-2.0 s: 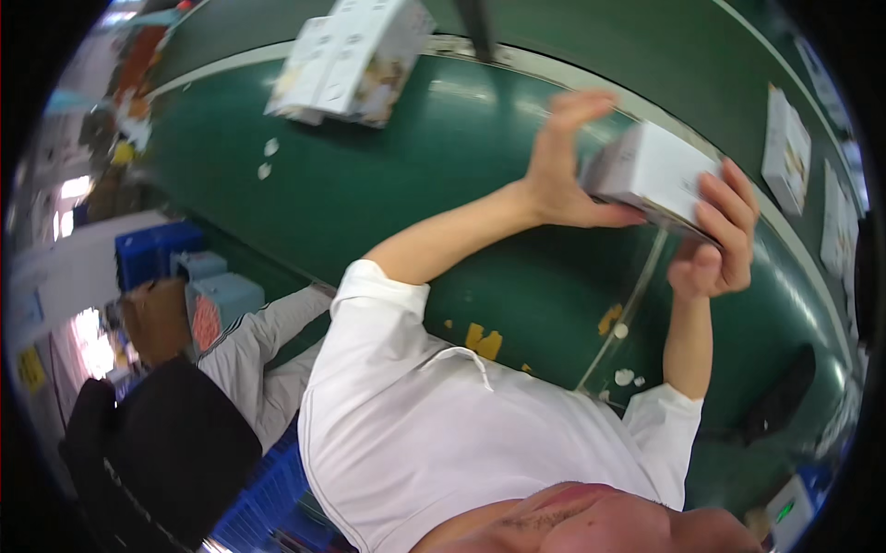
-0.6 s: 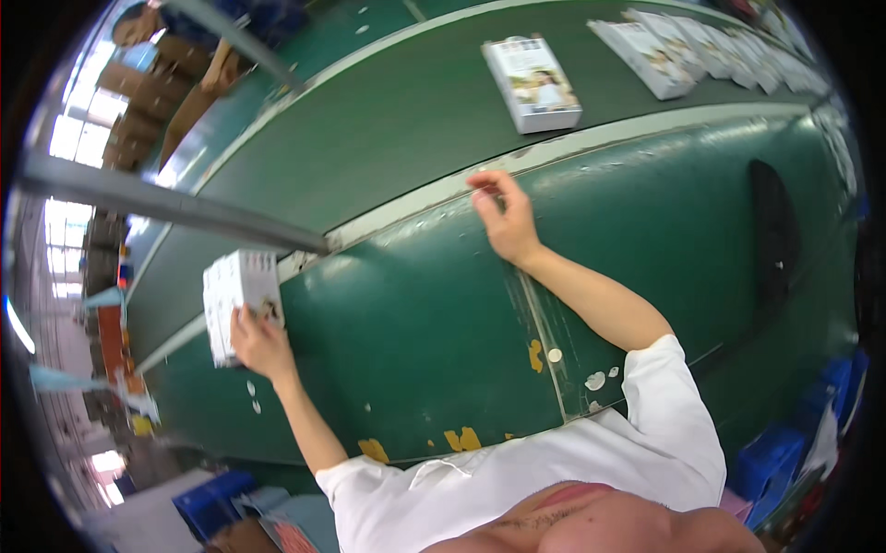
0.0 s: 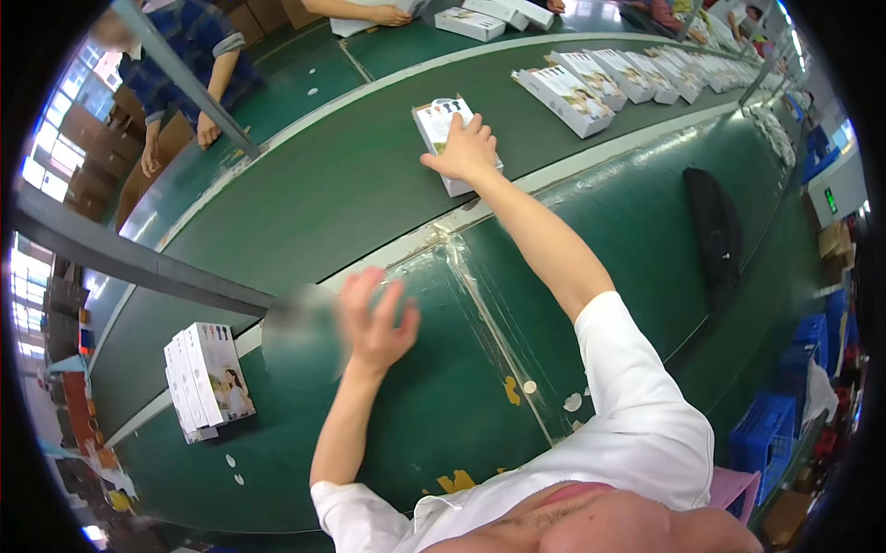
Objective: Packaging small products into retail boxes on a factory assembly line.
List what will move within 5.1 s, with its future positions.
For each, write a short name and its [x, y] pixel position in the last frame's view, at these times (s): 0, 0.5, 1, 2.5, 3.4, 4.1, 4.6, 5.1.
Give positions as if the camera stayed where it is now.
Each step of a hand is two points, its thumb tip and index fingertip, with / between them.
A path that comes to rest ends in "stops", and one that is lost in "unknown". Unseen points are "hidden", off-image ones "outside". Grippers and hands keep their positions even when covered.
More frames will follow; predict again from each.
white printed retail box: [454, 142] [428, 141] [431, 311] [434, 314] [403, 328] [212, 415] [206, 397] [206, 397]
white printed retail box: [565, 100] [565, 100] [565, 100] [565, 100] [565, 100] [565, 100] [565, 100] [442, 137]
left hand: [400, 299]/[392, 282] [407, 273]/[373, 250] [428, 293]/[393, 250] [452, 346]/[430, 339] [437, 347]/[363, 318] [221, 423]/[185, 418] [315, 362]/[280, 359] [423, 297]/[411, 275]
right hand: [431, 156]/[464, 114] [428, 183]/[465, 131] [498, 306]/[481, 207] [464, 331]/[456, 308] [446, 340]/[423, 321] [436, 253]/[437, 218] [448, 194]/[467, 158] [441, 161]/[467, 117]

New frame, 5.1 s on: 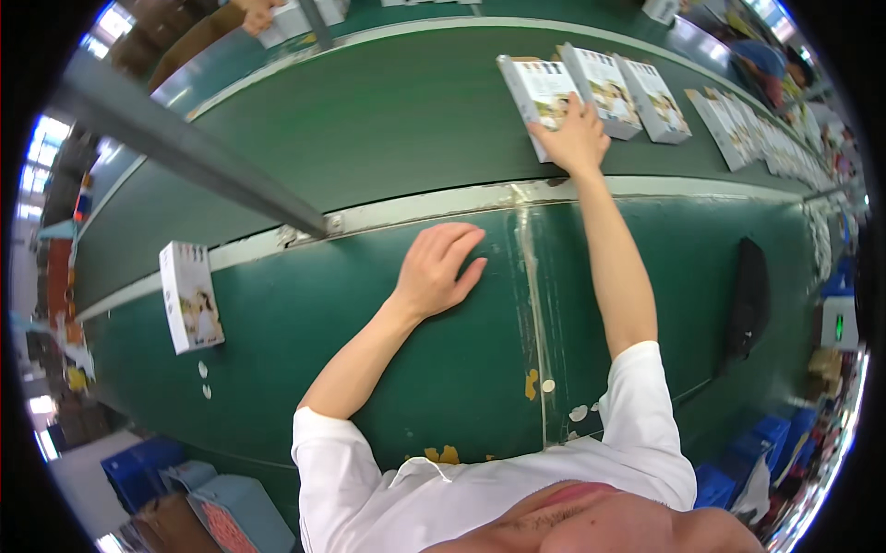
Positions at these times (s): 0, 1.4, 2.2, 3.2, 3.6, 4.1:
white printed retail box: [545, 104] [522, 276] [530, 288] [505, 306] [502, 287] [510, 265]
left hand: [479, 260]/[479, 234] [468, 289]/[452, 250] [486, 329]/[464, 302] [485, 373]/[470, 326] [514, 358]/[486, 292] [531, 308]/[472, 238]
right hand: [535, 127]/[576, 96] [536, 280]/[527, 246] [514, 317]/[511, 299] [515, 331]/[511, 314] [518, 326]/[521, 289] [532, 330]/[529, 277]

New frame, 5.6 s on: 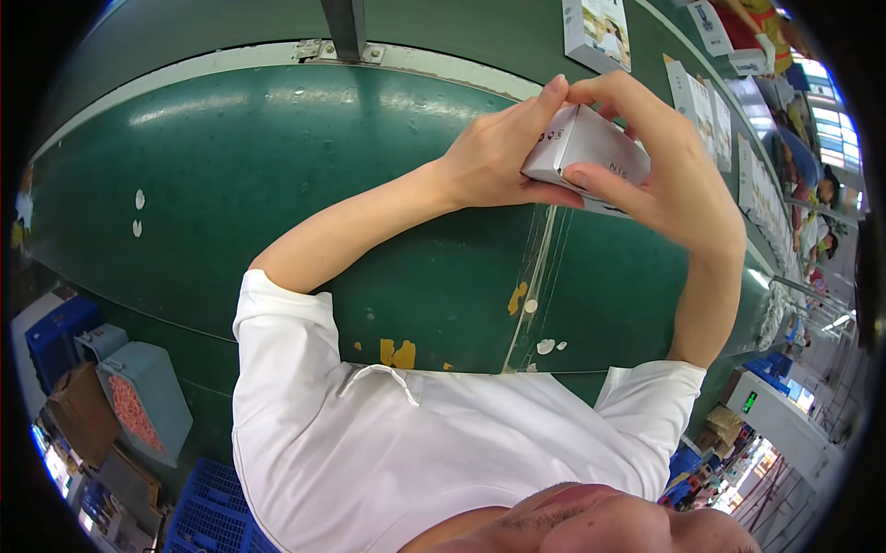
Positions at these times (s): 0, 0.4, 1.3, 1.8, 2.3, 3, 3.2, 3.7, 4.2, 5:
white printed retail box: [587, 159] [584, 159] [164, 110] [155, 77] stops
white printed retail box: [597, 33] [597, 33] outside [604, 41] [594, 138] [586, 137] [591, 146] [583, 147] [425, 109] [187, 69]
left hand: [572, 206]/[564, 77] [572, 207]/[558, 72] [164, 138]/[133, 114] [549, 89]/outside [523, 74]/[549, 50] [579, 176]/[557, 132] [585, 180]/[558, 135] [568, 203]/[553, 121] [398, 162]/[367, 80] [190, 107]/[164, 79]
right hand: [582, 169]/[577, 97] [586, 158]/[580, 101] [518, 7]/[570, 4] [521, 97]/[653, 97] [610, 159]/[630, 124] [574, 180]/[596, 152] [581, 185]/[599, 155] [568, 192]/[594, 157] [591, 180]/[598, 131] [549, 124]/[556, 104]

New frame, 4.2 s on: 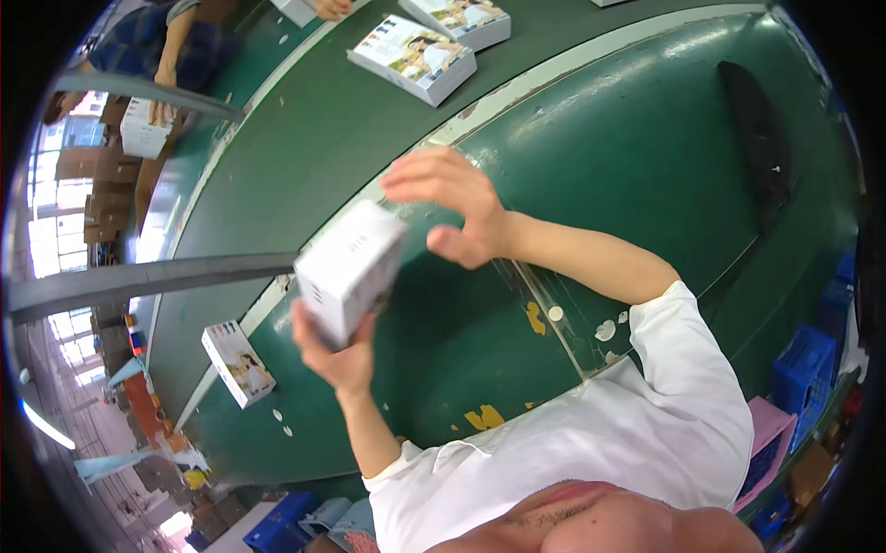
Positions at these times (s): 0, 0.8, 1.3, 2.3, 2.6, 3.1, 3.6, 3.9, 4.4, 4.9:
white printed retail box: [350, 270] [242, 336] [244, 347] [237, 358] stops
white printed retail box: [413, 58] [413, 58] [399, 39] [393, 224] [380, 256] [386, 289] [374, 261] [368, 262] [402, 246] [290, 329]
left hand: [368, 312]/[303, 297] [263, 353]/[233, 353] [256, 357]/[224, 356] [415, 261]/[321, 206] [355, 279]/[343, 227] [404, 334]/[358, 286] [395, 297]/[371, 282] [390, 307]/[374, 279] [422, 277]/[378, 250] [307, 354]/[268, 351]
right hand: [421, 241]/[396, 197] [427, 180]/[412, 164] [409, 68]/[423, 21] [453, 257]/[423, 140] [438, 247]/[388, 190] [427, 314]/[398, 286] [414, 286]/[393, 272] [414, 283]/[396, 273] [456, 232]/[428, 185] [472, 121]/[458, 123]

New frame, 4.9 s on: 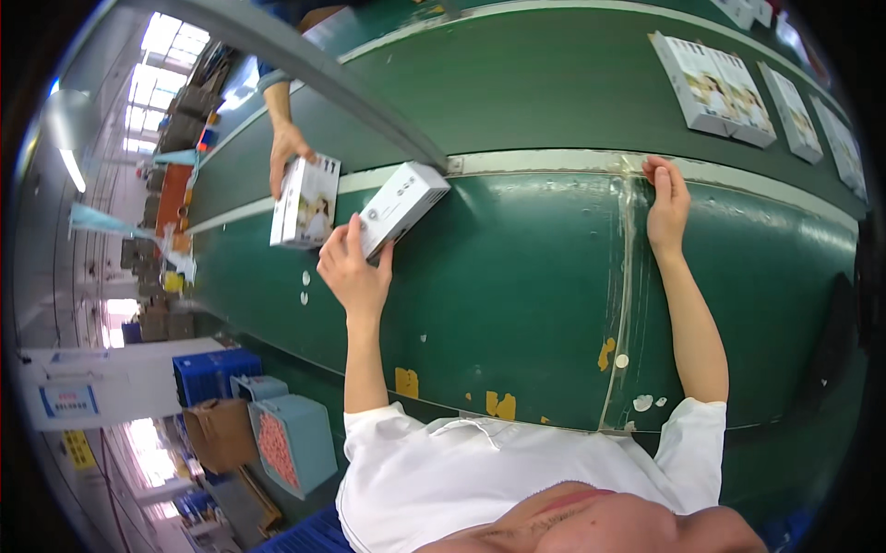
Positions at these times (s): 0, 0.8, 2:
white printed retail box: [399, 210] [326, 189] [316, 190]
white printed retail box: [692, 83] [692, 83] [622, 65]
left hand: [386, 242]/[356, 214] [331, 208]/[301, 200] [579, 226]/[581, 198]
right hand: [661, 167]/[648, 159] [654, 171]/[649, 167] [624, 79]/[667, 62]

